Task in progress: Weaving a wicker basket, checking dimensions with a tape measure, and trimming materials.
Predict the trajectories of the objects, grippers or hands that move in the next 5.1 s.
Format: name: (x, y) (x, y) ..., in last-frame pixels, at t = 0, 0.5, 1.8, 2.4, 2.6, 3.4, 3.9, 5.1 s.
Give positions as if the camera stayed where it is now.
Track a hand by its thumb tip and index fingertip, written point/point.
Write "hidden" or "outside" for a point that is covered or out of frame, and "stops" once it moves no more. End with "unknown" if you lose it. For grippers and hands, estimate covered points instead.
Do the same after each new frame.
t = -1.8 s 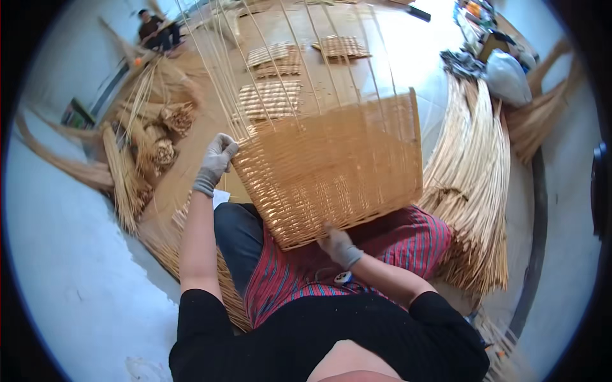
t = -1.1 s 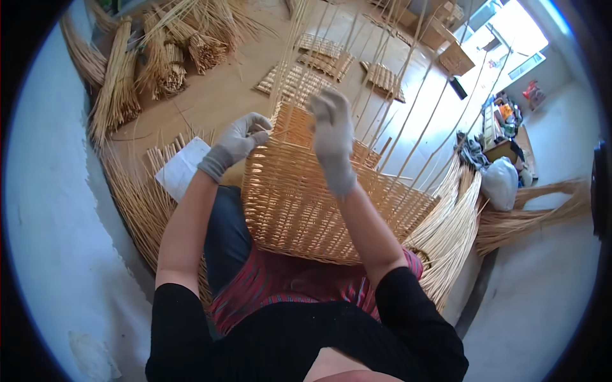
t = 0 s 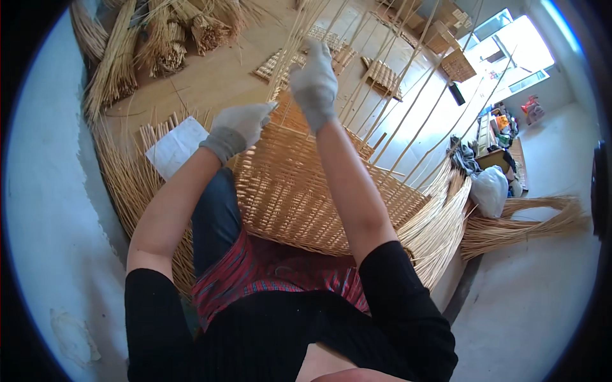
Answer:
woven wicker basket: (311, 186) (312, 185) (331, 190) (340, 199) (350, 201) (364, 204) (369, 200) (365, 204)
thin wicker strand: (292, 72) (314, 138) (372, 137) (396, 171) (408, 189) (430, 216) (426, 199) (433, 212)
left hand: (264, 117)/(274, 104) (266, 137)/(271, 120) (321, 128)/(311, 126) (339, 166)/(359, 148) (352, 164)/(366, 152) (393, 185)/(407, 182) (417, 193)/(414, 191) (399, 208)/(421, 195)
right hand: (297, 65)/(312, 40) (332, 167)/(345, 146) (393, 134)/(408, 125) (417, 152)/(417, 146) (417, 200)/(414, 197) (425, 206)/(426, 206) (428, 209)/(431, 208) (424, 217)/(423, 215)

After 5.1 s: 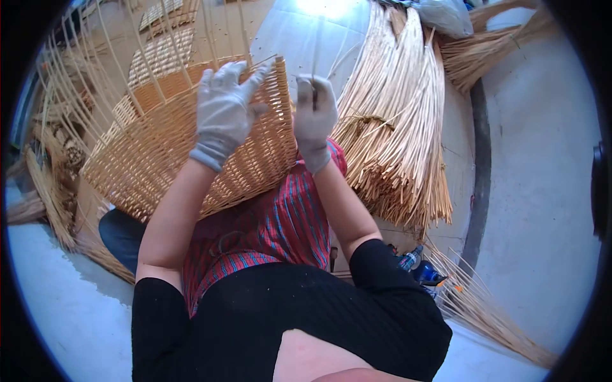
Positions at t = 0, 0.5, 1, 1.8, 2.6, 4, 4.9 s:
woven wicker basket: (196, 141) (191, 120) (177, 125) (163, 123) (171, 124) (164, 119) (167, 128)
thin wicker strand: (314, 67) (230, 17) (223, 12) hidden hidden hidden hidden
left hand: (259, 100)/(266, 64) (220, 64)/(198, 22) (222, 57)/(213, 26) (138, 87)/(133, 73) (115, 101)/(110, 93) (147, 161)/(141, 144) (213, 195)/(219, 200)
right hand: (305, 83)/(303, 81) (242, 29)/(249, 21) (240, 25)/(244, 21) (141, 92)/(147, 57) (192, 55)/(203, 30) (226, 192)/(228, 191) (208, 213)/(203, 177)

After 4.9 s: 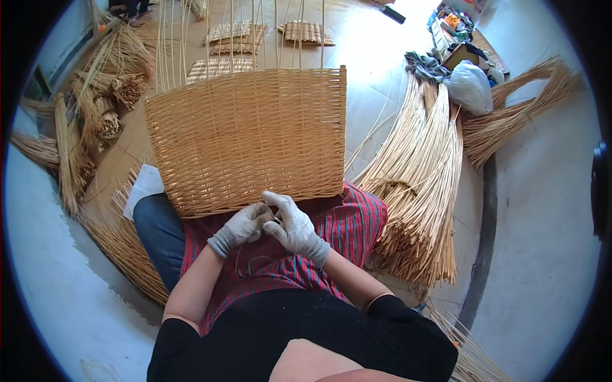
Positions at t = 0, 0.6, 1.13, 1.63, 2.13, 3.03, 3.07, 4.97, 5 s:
woven wicker basket: (251, 138) (253, 136) (255, 125) (253, 129) (250, 126) (248, 137) (247, 138) (253, 168) (253, 168)
blue and white tape measure: (276, 218) (321, 184) (311, 204) (312, 208) (295, 217) (283, 212) (283, 213) (270, 231) (269, 232)
left hand: (270, 212)/(270, 219) (242, 197)/(236, 166) (237, 173)/(235, 140) (240, 173)/(235, 139) (243, 190)/(237, 154) (242, 179)/(236, 147) (242, 181)/(236, 148) (248, 217)/(252, 216) (246, 217)/(250, 215)
right hand: (266, 225)/(270, 193) (318, 160)/(312, 173) (314, 180)/(308, 193) (314, 185)/(309, 196) (292, 195)/(286, 203) (281, 192)/(276, 200) (281, 193)/(276, 201) (268, 214)/(265, 220) (268, 216)/(265, 221)

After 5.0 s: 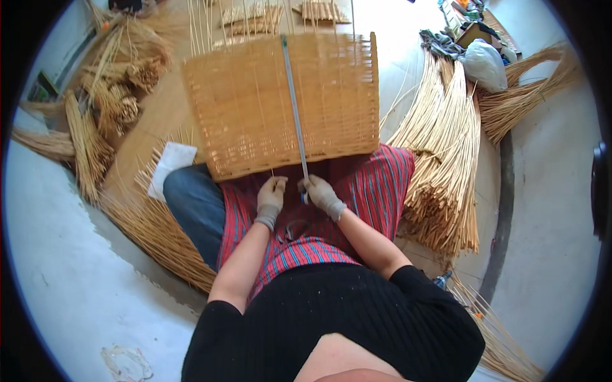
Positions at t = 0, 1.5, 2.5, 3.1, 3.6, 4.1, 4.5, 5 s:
woven wicker basket: (285, 103) (285, 103) (285, 103) (285, 103) (290, 134) (293, 135) (296, 136) (289, 137)
blue and white tape measure: (305, 197) (360, 242) stops
thin wicker strand: hidden hidden (347, 150) (295, 77) (292, 82) (206, 39) (272, 86) (290, 28)
left hand: (282, 181)/(285, 180) (286, 211)/(286, 208) (334, 169)/(340, 160) (134, 137)/(134, 126) (219, 125)/(212, 95) (218, 124)/(207, 84) (239, 110)/(227, 79) (267, 112)/(265, 75)
right hand: (304, 180)/(301, 186) (363, 211)/(360, 207) (292, 208)/(268, 217) (351, 74)/(337, 72) (321, 75)/(319, 77) (212, 43)/(214, 11) (291, 75)/(289, 75) (289, 31)/(316, 4)

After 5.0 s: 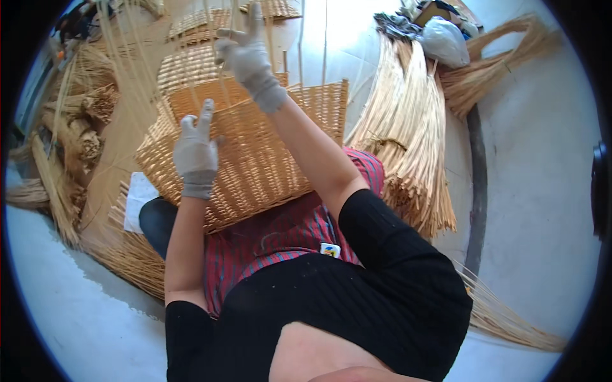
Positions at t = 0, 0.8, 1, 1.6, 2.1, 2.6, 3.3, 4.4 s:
woven wicker basket: (247, 153) (244, 154) (240, 148) (243, 147) (251, 153) (251, 158) (254, 150) (238, 120)
blue and white tape measure: (330, 250) (330, 250) (330, 250) (330, 250) (330, 250) (330, 250) (330, 250) (319, 191)
thin wicker strand: (228, 48) (328, 86) (321, 85) (305, 74) hidden hidden hidden hidden
left hand: (218, 140)/(210, 103) (303, 97)/(303, 85) (307, 89)/(304, 85) (308, 79)/(304, 72) (271, 112)/(259, 77) (271, 116)/(267, 92) (203, 143)/(187, 108) (227, 149)/(216, 118)
right hand: (227, 51)/(254, 15) (332, 91)/(336, 90) (331, 83)/(337, 79) (291, 152)/(282, 148) (272, 114)/(280, 81) (274, 112)/(281, 91) (204, 130)/(210, 97) (315, 207)/(309, 180)

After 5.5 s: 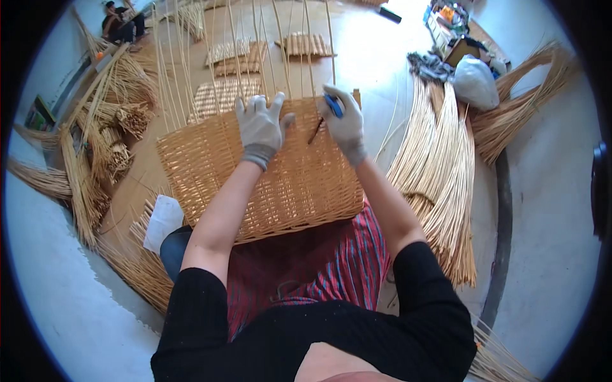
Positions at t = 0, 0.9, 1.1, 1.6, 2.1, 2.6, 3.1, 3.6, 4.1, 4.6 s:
woven wicker basket: (266, 167) (267, 172) (270, 169) (264, 147) (265, 151) (268, 146) (266, 151) (264, 153) (268, 155) (269, 189)
blue and white tape measure: (333, 105) (304, 253) (281, 232) (280, 239) (279, 238) (256, 255) (244, 251) (244, 248) (260, 251) (293, 264)
left hand: (295, 113)/(281, 94) (185, 191)/(167, 184) (195, 197)/(179, 189) (188, 157)/(173, 154) (189, 158)/(177, 161) (193, 166)/(183, 168) (196, 160)/(183, 163) (195, 160)/(181, 163) (179, 156)/(180, 156) (184, 166)/(179, 152)
right hand: (322, 104)/(328, 90) (297, 235)/(297, 246) (275, 211)/(275, 223) (276, 218)/(273, 229) (277, 219)/(275, 226) (254, 236)/(252, 243) (241, 232)/(240, 241) (240, 232)/(240, 237) (260, 231)/(256, 238) (287, 241)/(282, 245)

